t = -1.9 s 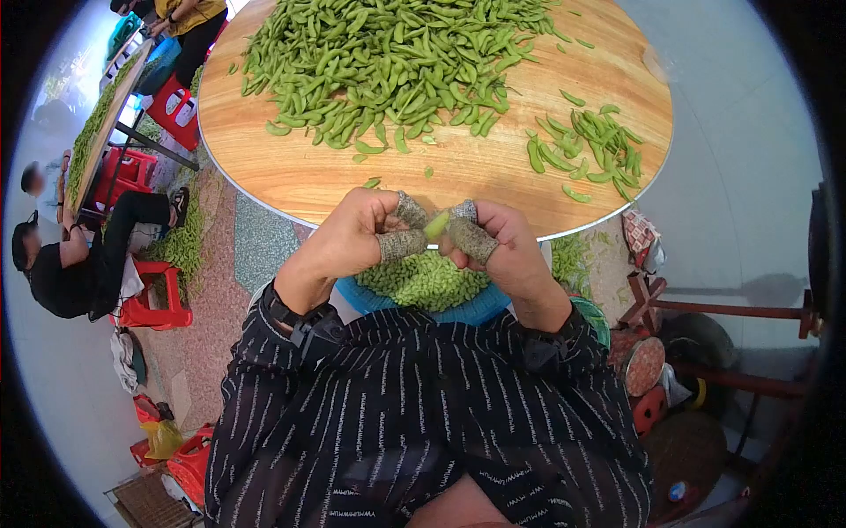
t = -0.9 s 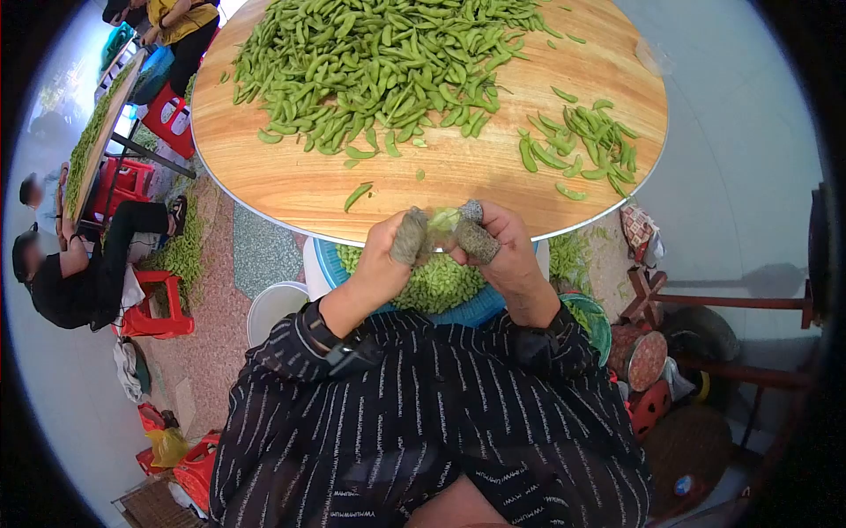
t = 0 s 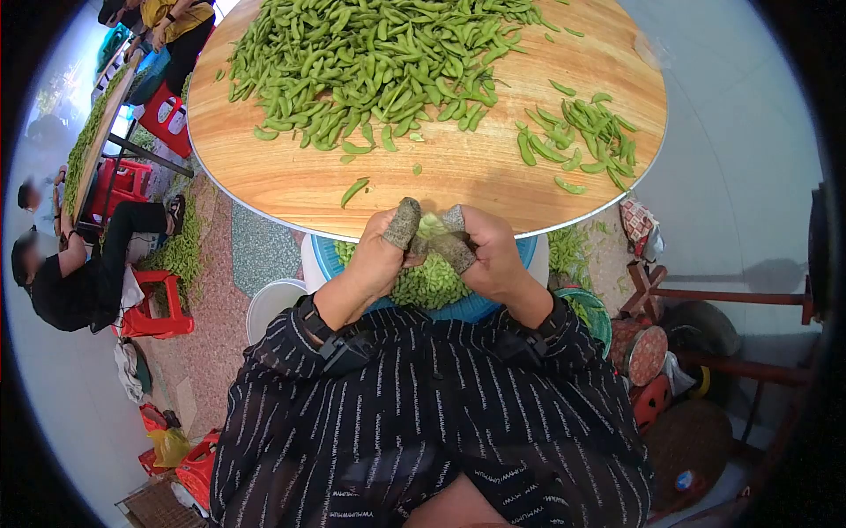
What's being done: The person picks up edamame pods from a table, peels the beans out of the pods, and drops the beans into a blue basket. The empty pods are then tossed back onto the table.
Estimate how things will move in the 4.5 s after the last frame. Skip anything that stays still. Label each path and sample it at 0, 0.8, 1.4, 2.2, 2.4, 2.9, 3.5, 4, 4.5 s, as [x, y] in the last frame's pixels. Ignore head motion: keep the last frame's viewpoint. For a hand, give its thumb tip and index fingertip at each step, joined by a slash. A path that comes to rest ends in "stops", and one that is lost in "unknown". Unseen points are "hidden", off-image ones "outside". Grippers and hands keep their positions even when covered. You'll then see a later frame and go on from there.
green edamame pod: [353, 191] [353, 191] [387, 179] [428, 217] [432, 223] [438, 223] [433, 216] [415, 252] [500, 156]
left hand: [409, 205]/[429, 228] [419, 289]/[433, 259] [368, 171]/[369, 166] [409, 239]/[408, 227] [398, 247]/[409, 230] [431, 246]/[428, 237] [429, 223]/[428, 235] [413, 264]/[422, 266] [405, 277]/[412, 270]
right hand: [439, 243]/[437, 227] [542, 177]/[541, 159] [445, 236]/[435, 207] [452, 236]/[441, 226] [448, 241]/[436, 231] [447, 232]/[437, 226] [442, 236]/[442, 228] [438, 272]/[435, 256] [555, 205]/[558, 188]

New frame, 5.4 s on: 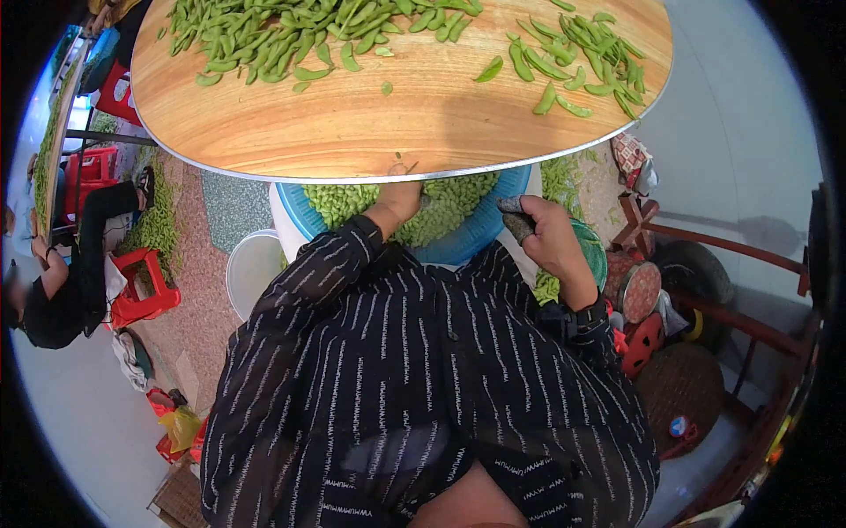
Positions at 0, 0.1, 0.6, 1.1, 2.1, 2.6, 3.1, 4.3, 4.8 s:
small heap of empty pods: [582, 58] [582, 58] [582, 58] [582, 58] [582, 58] [577, 54] [553, 41] hidden hidden
left hand: [416, 195]/[423, 171] [413, 197]/[420, 172] [385, 195]/[384, 182] [422, 203]/[412, 193] [610, 84]/[607, 60] [549, 88]/[518, 28] [574, 47]/[537, 8] [396, 6]/outside outside
right hand: [519, 224]/[513, 209] [518, 226]/[515, 212] [553, 184]/[554, 162] [548, 208]/[550, 191] [641, 181]/[651, 157] [661, 63]/[660, 53] [591, 12]/[583, 1] [641, 91]/[637, 93] outside

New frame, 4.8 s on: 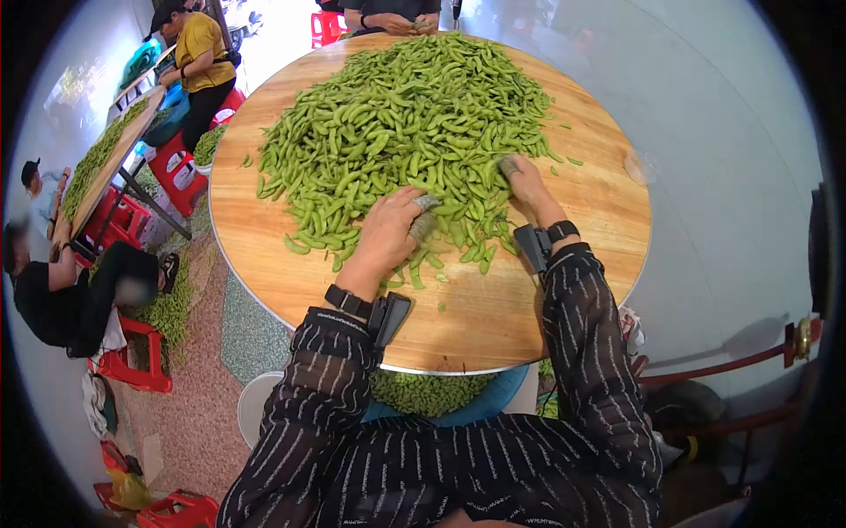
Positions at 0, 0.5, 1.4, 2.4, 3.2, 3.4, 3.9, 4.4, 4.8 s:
bunch of unshelled edamame pods: [456, 211] [461, 249] [485, 263] stops
green edamame pod: hidden hidden [464, 186] [460, 212] [467, 213] [468, 211] [470, 219] [471, 223] [477, 223]
left hand: [425, 221]/[429, 201] [411, 211]/[411, 197] [447, 198]/[444, 188] [448, 210]/[449, 203] [459, 232]/[454, 216] [456, 230]/[449, 218] [453, 240]/[448, 228] [445, 245]/[446, 232] [460, 242]/[457, 230]
right hand: [505, 165]/[502, 162] [502, 205]/[496, 201] [496, 216]/[483, 205] [479, 227]/[481, 212] [486, 218]/[478, 215] [490, 220]/[484, 218] [488, 224]/[478, 217] [493, 230]/[481, 222] [493, 226]/[486, 225]

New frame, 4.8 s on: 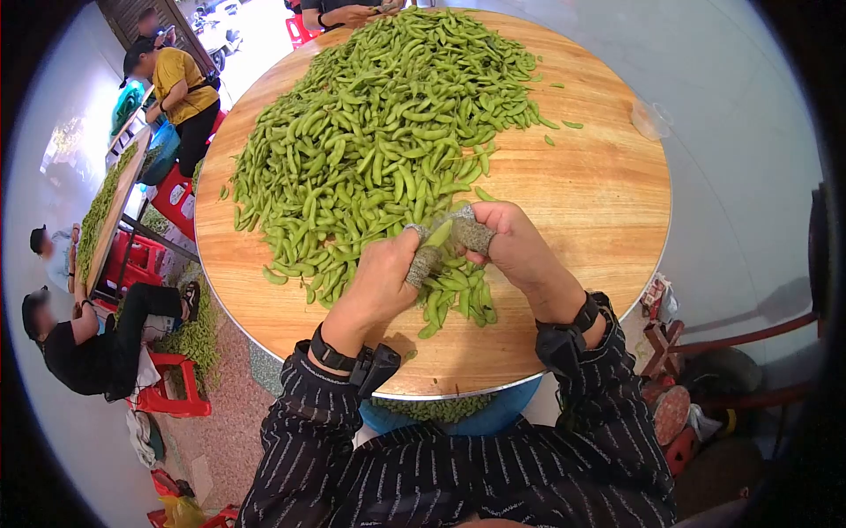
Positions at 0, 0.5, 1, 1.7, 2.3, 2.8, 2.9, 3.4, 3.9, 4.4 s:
green edamame pod: [440, 234] [439, 233] [451, 227] [434, 230] [434, 234] [433, 233] [432, 233] [427, 231] [552, 148] [568, 150]
left hand: [426, 257]/[422, 244] [412, 240]/[445, 252] [423, 254]/[414, 237] [411, 229]/[421, 248] [431, 232]/[428, 239] [438, 237]/[434, 236] [427, 233]/[429, 236] [428, 243]/[434, 229] [391, 192]/[390, 197] [401, 188]/[392, 186]
right hand: [458, 236]/[449, 237] [456, 236]/[447, 239] [444, 237]/[437, 236] [435, 250]/[433, 241] [444, 255]/[435, 252] [444, 253]/[441, 252] [443, 252]/[442, 249] [454, 245]/[451, 238] [530, 176]/[526, 163] [483, 198]/[471, 183]

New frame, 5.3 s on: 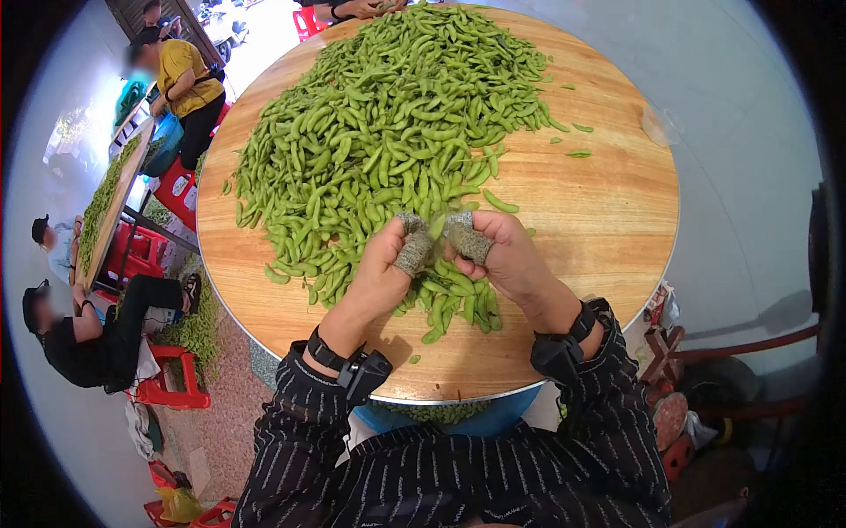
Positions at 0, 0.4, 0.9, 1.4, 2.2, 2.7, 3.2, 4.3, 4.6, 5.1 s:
green edamame pod: [438, 227] [442, 232] [444, 232] [435, 247] [438, 239] [430, 248] [431, 252] [422, 244] [517, 159] hidden
left hand: [429, 240]/[432, 236] [430, 250]/[429, 237] [448, 254]/[435, 249] [409, 226]/[427, 256] [439, 255]/[436, 260] [420, 238]/[426, 251] [427, 245]/[436, 249] [431, 260]/[437, 250] [392, 239]/[401, 230] [432, 421]/[443, 416]
right hand: [455, 238]/[447, 245] [450, 243]/[446, 244] [459, 243]/[451, 242] [453, 254]/[447, 254] [463, 263]/[457, 259] [455, 261]/[457, 254] [453, 256]/[456, 250] [453, 263]/[453, 253] [542, 178]/[535, 170] [511, 200]/[500, 182]

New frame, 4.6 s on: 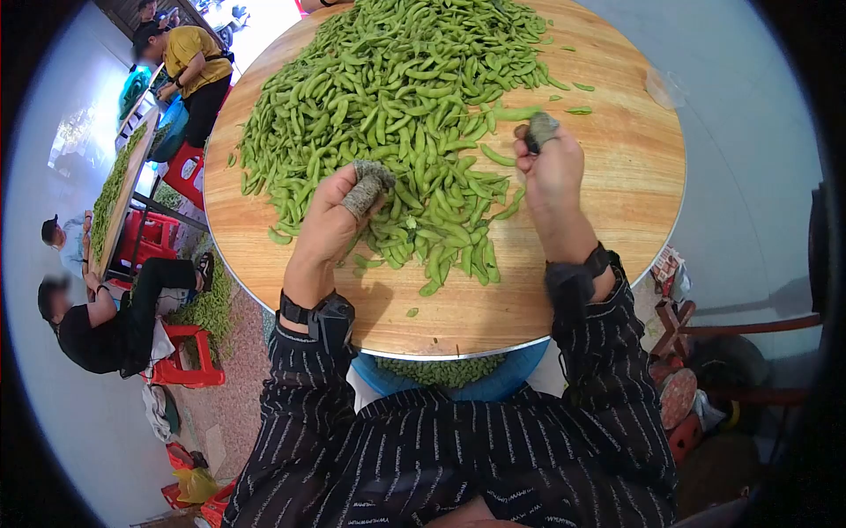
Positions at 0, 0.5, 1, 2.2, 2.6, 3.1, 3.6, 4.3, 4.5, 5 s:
pale green shelled bean: [411, 223] [411, 223] [411, 223] [404, 225] [404, 284] hidden hidden hidden hidden hidden
left hand: [382, 186]/[391, 177] [424, 373]/[435, 367] [408, 303]/[415, 294] [398, 232]/[395, 224] [401, 293]/[401, 280] [421, 242]/[417, 227] [421, 196]/[417, 183] [405, 216]/[404, 196] [406, 217]/[405, 199] [423, 209]/[414, 199]
right hand: [535, 126]/[527, 119] [502, 147]/[489, 130] [499, 143]/[488, 130] [429, 250]/[402, 228] [436, 227]/[426, 225] [447, 188]/[436, 184] [440, 196]/[426, 172] [441, 196]/[436, 204] [438, 196]/[437, 207] [440, 198]/[430, 194]

